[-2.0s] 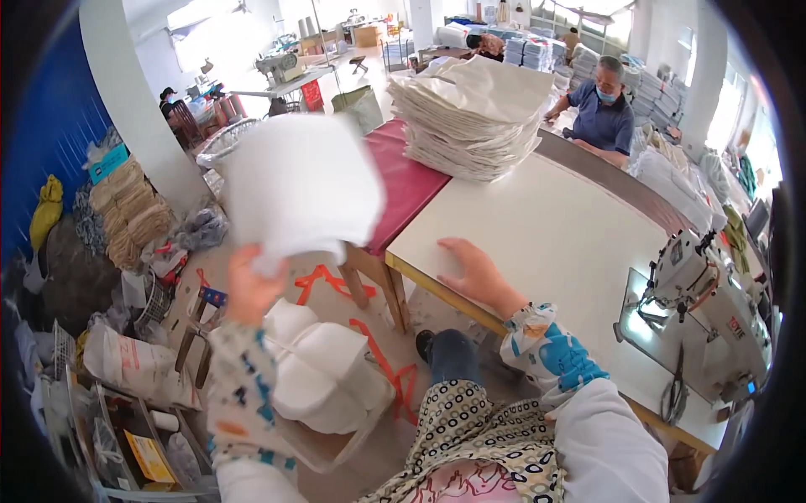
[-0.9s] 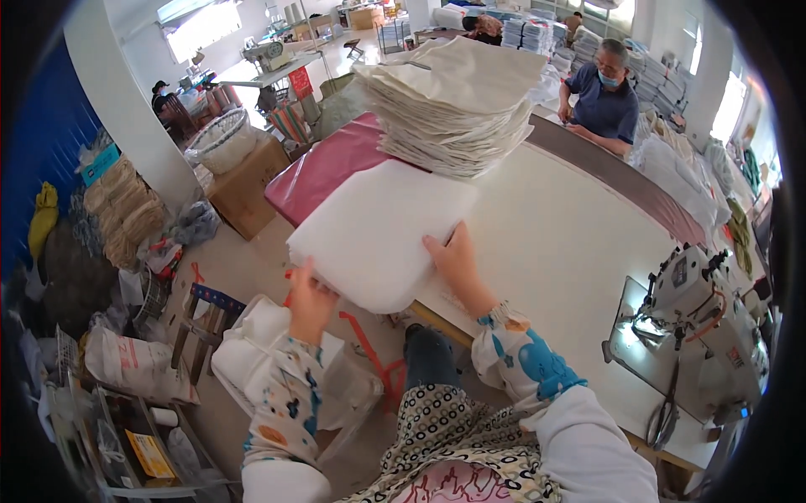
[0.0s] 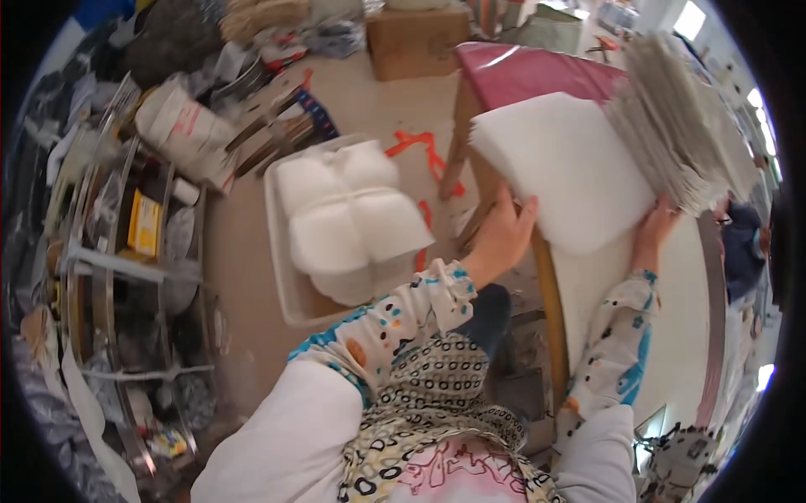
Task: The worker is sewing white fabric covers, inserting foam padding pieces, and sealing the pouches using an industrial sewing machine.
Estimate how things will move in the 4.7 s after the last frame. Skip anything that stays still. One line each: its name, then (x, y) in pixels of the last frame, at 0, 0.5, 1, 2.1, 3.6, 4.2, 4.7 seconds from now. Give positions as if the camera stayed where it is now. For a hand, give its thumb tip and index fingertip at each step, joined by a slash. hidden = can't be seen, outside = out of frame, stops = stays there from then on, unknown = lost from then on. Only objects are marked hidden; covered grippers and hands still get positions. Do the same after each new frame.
thick bundle of white foam pads: (353, 216) (333, 220) (323, 240) (332, 239) (333, 226) (329, 217) (349, 216)
white tie strip: (351, 196) (351, 196) (322, 224) (328, 174) (339, 211) (350, 216) (334, 195)
left hand: (515, 199)/(508, 179) (325, 211)/(320, 193) (332, 280)/(330, 278) (312, 181)/(317, 180) (327, 199)/(330, 199) (328, 225)/(322, 217) (314, 191)/(325, 192)
right hand: (667, 190)/(679, 189) (635, 251)/(674, 243) (324, 277)/(324, 244) unknown

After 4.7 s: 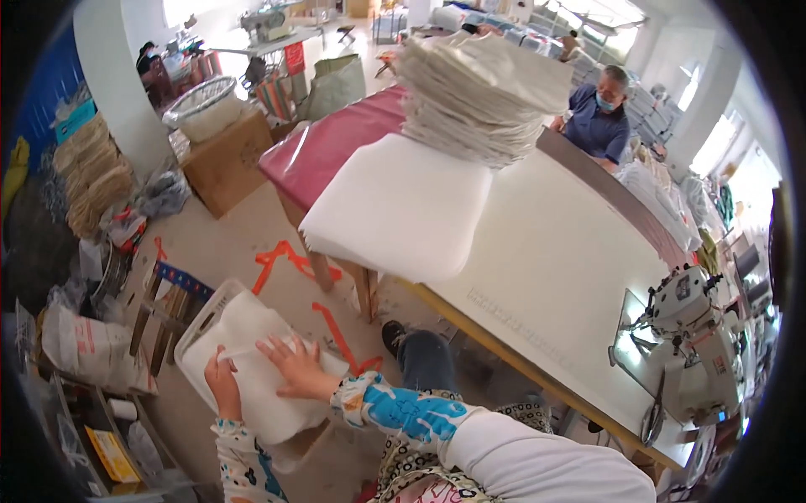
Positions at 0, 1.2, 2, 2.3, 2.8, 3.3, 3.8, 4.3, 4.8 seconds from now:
thick bundle of white foam pads: (262, 365) (261, 370) (268, 368) (269, 367) (271, 363) (269, 407) (350, 156) (384, 209) (383, 203)
left hand: (223, 357)/(232, 352) (186, 382)/(186, 390) (238, 408)/(252, 394) (243, 403)/(252, 387) (222, 404)/(233, 377) outside (283, 54)/(297, 43) (372, 172)/(381, 157) (387, 299)/(394, 216)
right hand: (283, 392)/(259, 341) (292, 396)/(272, 390) (271, 381)/(262, 360) (274, 366)/(266, 348) (435, 383)/(422, 367) (325, 431)/(302, 399) (371, 254)/(339, 235) (468, 272)/(455, 276) (455, 268)/(449, 255)

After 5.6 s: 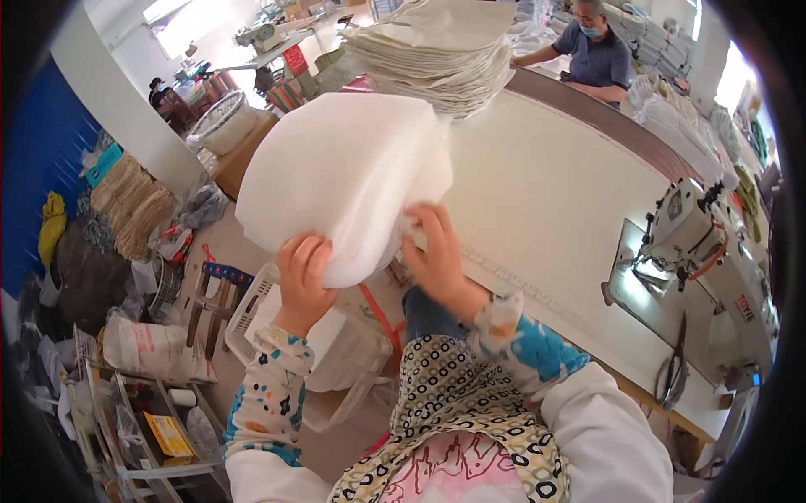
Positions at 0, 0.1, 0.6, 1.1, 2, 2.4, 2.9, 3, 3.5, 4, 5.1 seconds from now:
thick bundle of white foam pads: (343, 179) (347, 179) (354, 170) (325, 126) (360, 137) stops
black scissors: (674, 367) (674, 367) (674, 367) (674, 367) (674, 367) (674, 367) (674, 367) (674, 367) (684, 352) (690, 339) (691, 349)
left hand: (331, 267)/(330, 242) (331, 265)/(329, 235) (324, 245)/(324, 193) (289, 215)/(271, 171) (341, 211)/(348, 162) (455, 263)/(470, 242) (559, 213)/(560, 197) (556, 195)/(548, 196) (537, 181)/(525, 194) (448, 144)/(439, 148) (553, 169)/(544, 173)
right hand: (408, 235)/(411, 217) (393, 284)/(402, 264) (397, 215)/(392, 207) (364, 146)/(388, 117) (410, 226)/(420, 198) (621, 347)/(627, 332) (640, 358)/(653, 350) (641, 353)/(653, 348) (673, 360)/(683, 350) (680, 342)/(688, 332) (563, 292)/(568, 269)

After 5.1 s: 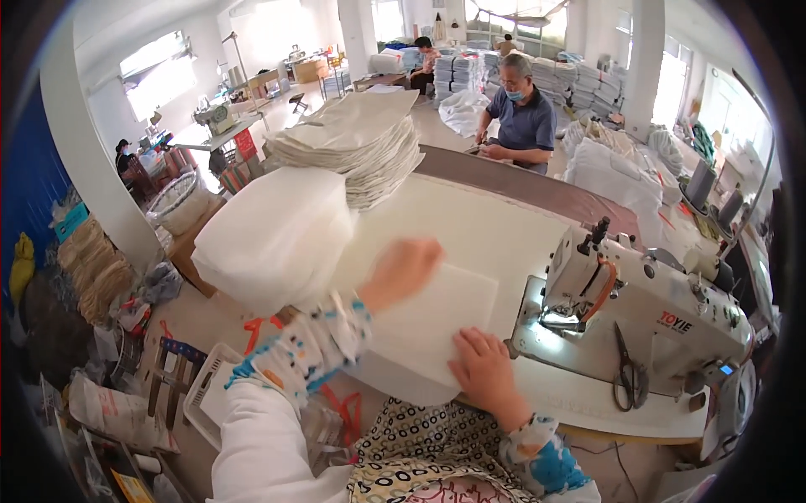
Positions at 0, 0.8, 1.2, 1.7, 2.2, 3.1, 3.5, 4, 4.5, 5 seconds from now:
single white foam sheet: (428, 333) (448, 346) (467, 292) (481, 295) (484, 296) (482, 302) (481, 297) hidden hidden hidden
white fabric cover with gray tab: (353, 119) (420, 136) (452, 345) (446, 367) (449, 364) (457, 372) (458, 369) (460, 367) stops
left hand: (431, 251)/(425, 256) (423, 167)/(413, 148) (455, 432)/(463, 424) (497, 346)/(520, 329) (500, 342)/(522, 323) (510, 353)/(529, 336) (511, 350)/(530, 332) stops
right hand: (460, 356)/(461, 335) (476, 387)/(484, 361) (493, 361)/(504, 338) (498, 360)/(504, 346) (499, 360)/(508, 341) (532, 343)/(530, 328) (533, 345)/(532, 329) (543, 343)/(544, 330) (572, 327)/(577, 315) (578, 319)/(577, 316)

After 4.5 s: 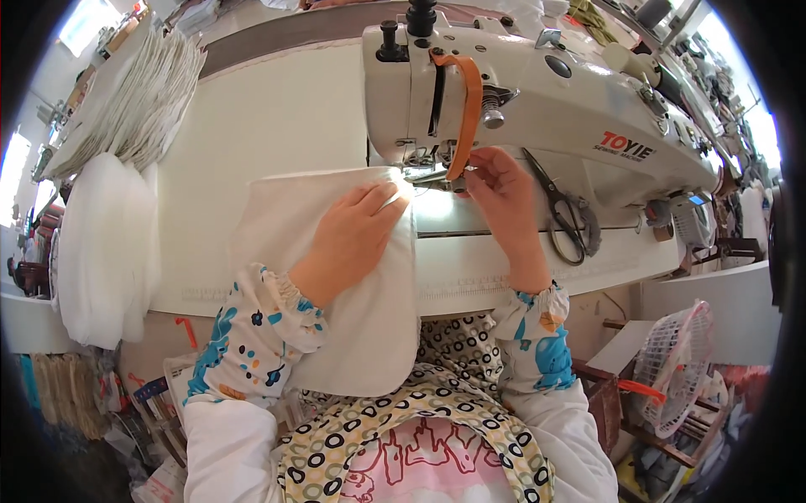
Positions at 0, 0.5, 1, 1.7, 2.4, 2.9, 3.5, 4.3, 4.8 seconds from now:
white fabric cover with gray tab: (330, 277) (329, 273) (326, 266) (329, 247) (328, 240) (324, 203) (327, 200) (314, 169) (313, 155)
left hand: (383, 226)/(403, 199) (384, 221)/(403, 198) (379, 212)/(398, 196) (373, 340)/(412, 295) (379, 323)/(412, 293) (363, 272)/(405, 246) (373, 272)/(402, 245) (367, 236)/(395, 215) (341, 223)/(381, 211)
right hand: (463, 170)/(466, 151) (468, 157)/(466, 153) (449, 258)/(442, 246) (434, 322)/(419, 317) (433, 233)/(408, 225) (434, 257)/(419, 243) (423, 288)/(399, 273) (435, 229)/(406, 209) (434, 228)/(404, 205)

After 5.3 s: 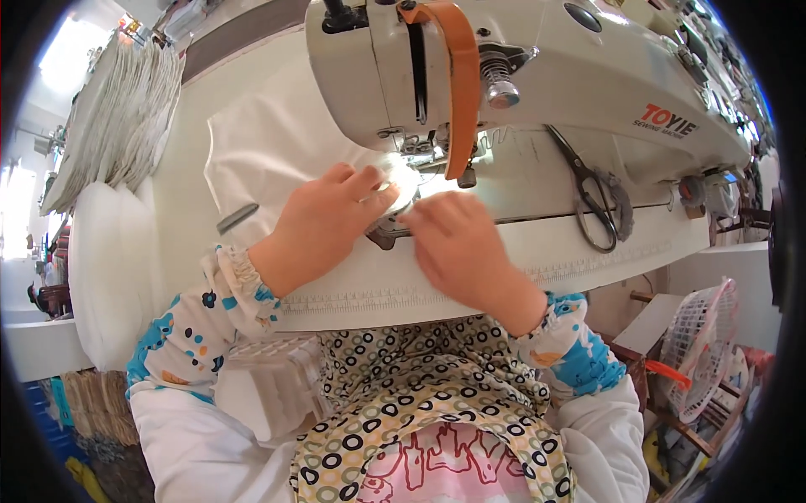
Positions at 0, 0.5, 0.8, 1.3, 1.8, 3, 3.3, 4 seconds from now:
white fabric cover with gray tab: (290, 163) (290, 160) (286, 158) (292, 192) (294, 211) (277, 208) (274, 203) (291, 205)
left hand: (358, 216)/(393, 189) (361, 214)/(391, 187) (355, 218)/(388, 192) (376, 220)/(391, 183) (380, 223)/(394, 198) (371, 209)/(387, 182) (358, 204)/(378, 178) (381, 227)/(397, 205)
right hand: (425, 238)/(401, 206) (412, 251)/(391, 223) (437, 223)/(405, 194) (436, 239)/(421, 213) (408, 278)/(409, 267) unknown

